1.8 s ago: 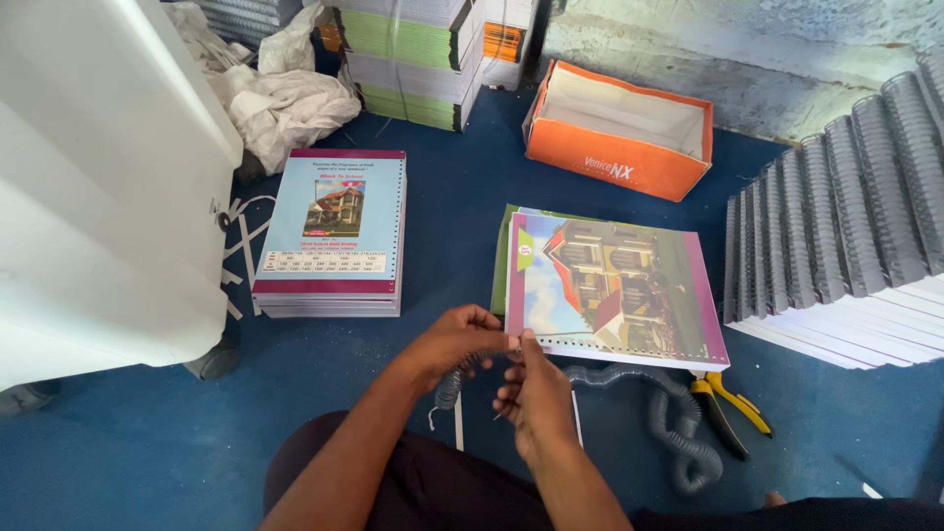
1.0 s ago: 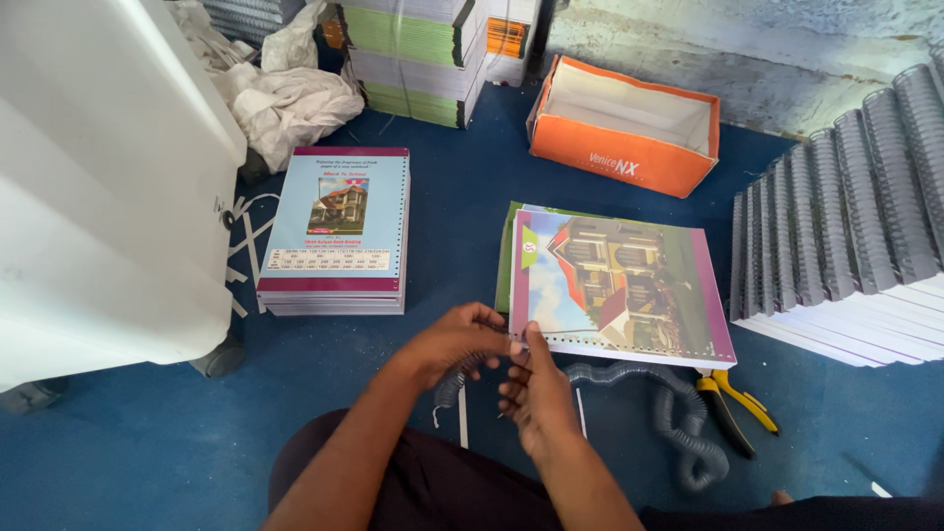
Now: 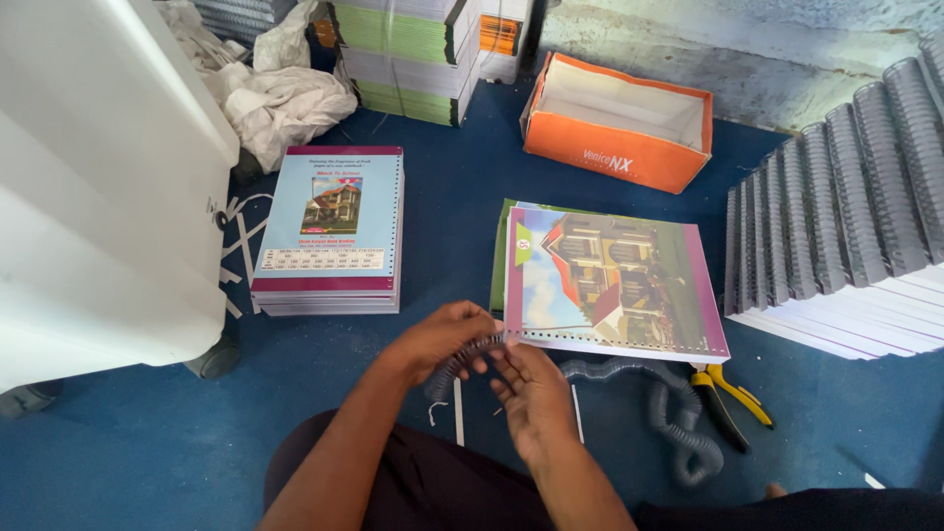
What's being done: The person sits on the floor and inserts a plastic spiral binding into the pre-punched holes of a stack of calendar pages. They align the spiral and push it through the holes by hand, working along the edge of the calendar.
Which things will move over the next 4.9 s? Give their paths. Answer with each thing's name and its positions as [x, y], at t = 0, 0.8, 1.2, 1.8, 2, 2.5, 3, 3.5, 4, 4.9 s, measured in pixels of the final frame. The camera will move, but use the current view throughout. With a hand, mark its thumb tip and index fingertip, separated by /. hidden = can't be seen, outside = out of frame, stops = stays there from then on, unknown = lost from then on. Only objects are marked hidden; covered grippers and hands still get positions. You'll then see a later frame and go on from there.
left hand: [499, 322]/[492, 327] [506, 346]/[493, 321] [509, 326]/[499, 334] [508, 320]/[500, 335] [511, 338]/[494, 326] [502, 316]/[493, 328] [506, 343]/[491, 323] [506, 339]/[492, 326] [513, 346]/[498, 327] [505, 321]/[497, 332]
right hand: [515, 339]/[507, 340] [531, 344]/[536, 352] [532, 334]/[523, 355] [523, 339]/[526, 335] [529, 333]/[527, 343] [519, 341]/[516, 342] [533, 343]/[537, 350] [539, 334]/[538, 351] [543, 329]/[521, 360] [530, 336]/[527, 339]

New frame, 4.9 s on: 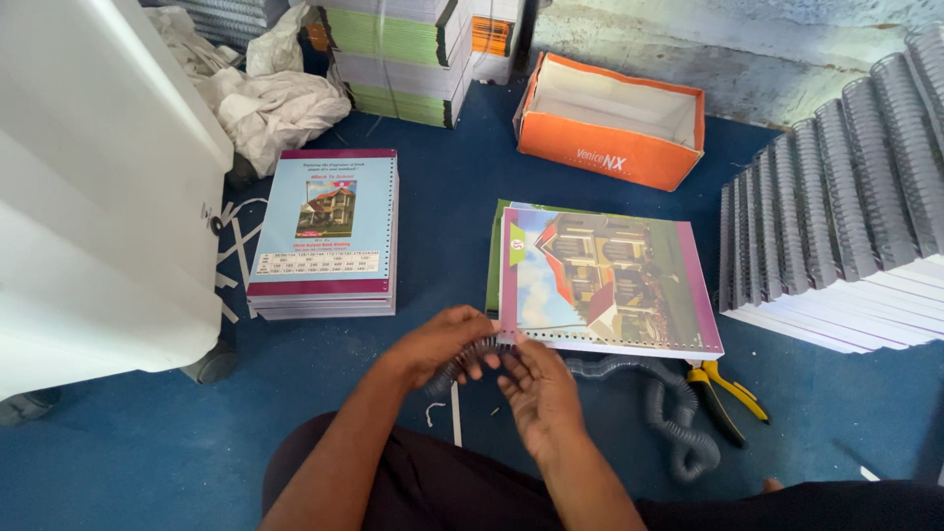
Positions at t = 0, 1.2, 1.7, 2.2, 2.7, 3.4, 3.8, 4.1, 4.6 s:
left hand: [500, 321]/[493, 332] [504, 348]/[489, 325] [506, 348]/[491, 324] [505, 337]/[489, 325] [507, 325]/[491, 333] [503, 327]/[496, 333] [506, 348]/[494, 323] [502, 323]/[494, 333] [503, 328]/[495, 333]
right hand: [525, 335]/[523, 339] [540, 348]/[547, 356] [542, 336]/[544, 355] [544, 330]/[532, 348] [543, 337]/[530, 346] [542, 336]/[531, 338] [543, 329]/[532, 341] [528, 344]/[535, 332] [535, 334]/[523, 345]

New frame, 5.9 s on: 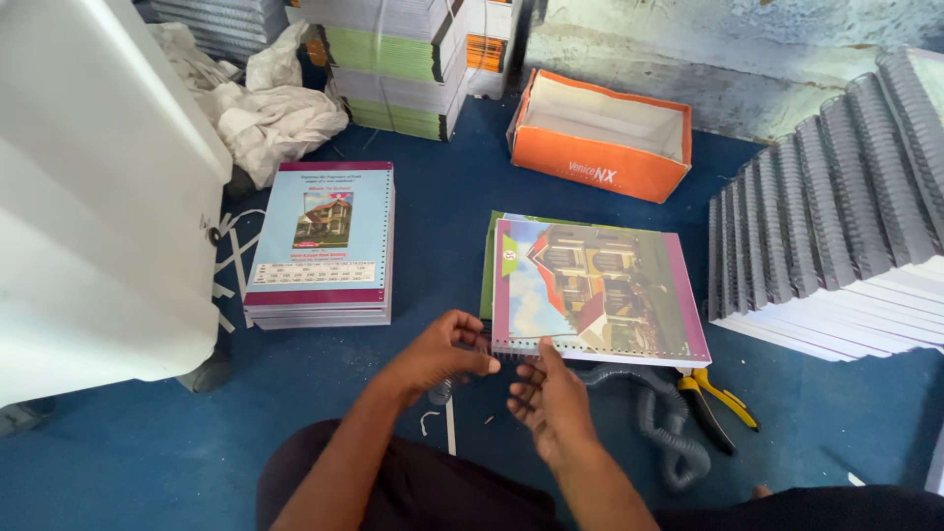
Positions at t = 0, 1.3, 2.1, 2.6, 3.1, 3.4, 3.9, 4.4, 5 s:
gray plastic spiral binding coil: [472, 364] [470, 365] [476, 363] [484, 360] [486, 359] [490, 353] [483, 354] stops
left hand: [496, 366]/[484, 329] [497, 353]/[480, 331] [493, 342]/[481, 333] [503, 358]/[487, 331] [503, 359]/[486, 332] [476, 319]/[463, 315] [510, 346]/[515, 364] [507, 339]/[507, 346] [504, 345]/[506, 345]
right hand: [546, 340]/[527, 359] [530, 349]/[527, 349] [530, 347]/[524, 366] [541, 361]/[543, 368] [544, 351]/[545, 377] [550, 343]/[536, 362] [550, 348]/[540, 361] [549, 346]/[539, 363] [545, 364]/[542, 368]

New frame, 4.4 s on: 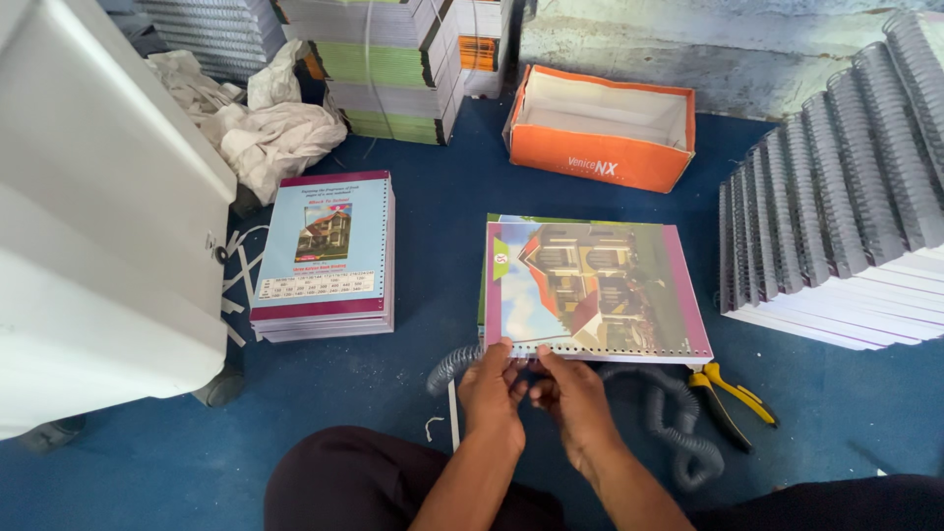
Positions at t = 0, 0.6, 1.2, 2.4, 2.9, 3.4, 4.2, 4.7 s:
left hand: [504, 342]/[505, 349] [499, 349]/[503, 348] [500, 347]/[504, 351] [498, 346]/[503, 354] [497, 337]/[507, 352] [499, 353]/[500, 355] [521, 349]/[511, 359] [520, 343]/[518, 358]
right hand: [544, 348]/[537, 365] [541, 366]/[539, 371] [546, 347]/[539, 375] [547, 350]/[530, 371] [530, 371]/[536, 344] [541, 349]/[531, 368] [547, 366]/[545, 372] [553, 358]/[536, 378]

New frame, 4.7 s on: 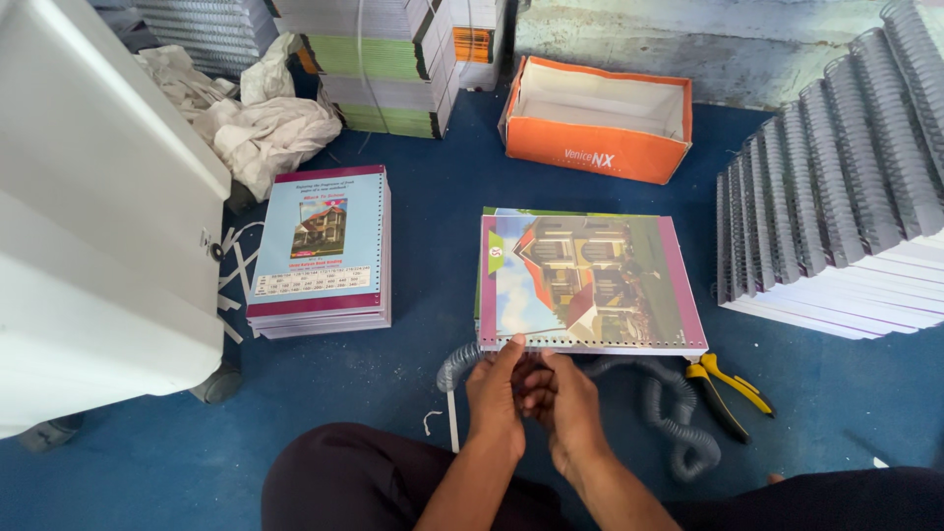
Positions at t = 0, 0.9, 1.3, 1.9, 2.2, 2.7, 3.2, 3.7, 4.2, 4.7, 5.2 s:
left hand: [516, 337]/[515, 352] [506, 338]/[509, 353] [499, 345]/[505, 353] [497, 346]/[498, 349] [492, 332]/[506, 348] [482, 331]/[497, 348] [523, 343]/[525, 347] [524, 343]/[526, 347] [521, 350]/[525, 344] [522, 348]/[527, 348] [505, 340]/[519, 346]
right hand: [550, 352]/[533, 372] [547, 349]/[530, 355] [543, 345]/[524, 360] [537, 346]/[532, 365] [530, 351]/[528, 359] [540, 354]/[542, 380] [551, 361]/[551, 366] [555, 355]/[555, 365] [556, 350]/[554, 371] stops

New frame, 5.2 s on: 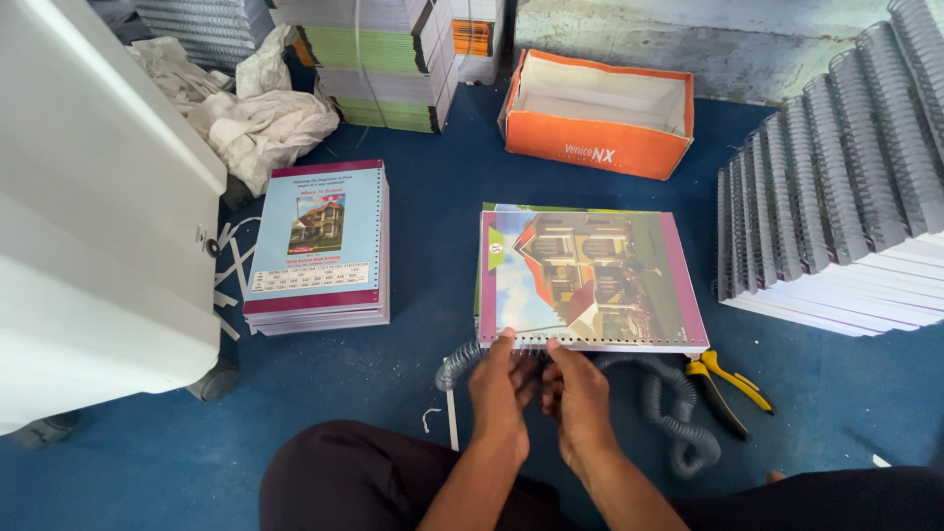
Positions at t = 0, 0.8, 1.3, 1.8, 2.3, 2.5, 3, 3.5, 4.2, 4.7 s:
left hand: [505, 337]/[519, 343] [494, 329]/[501, 345] [499, 340]/[500, 343] [493, 342]/[497, 337] [490, 330]/[500, 351] [492, 343]/[498, 338] [501, 332]/[509, 343] [533, 340]/[539, 343] [519, 337]/[518, 349] [501, 350]/[503, 342]
right hand: [556, 342]/[548, 364] [555, 343]/[541, 358] [556, 344]/[537, 342] [548, 346]/[546, 344] [534, 353]/[540, 333] [541, 342]/[536, 347] [560, 348]/[558, 370] [562, 351]/[562, 361] [564, 341]/[552, 351] [557, 339]/[554, 358]

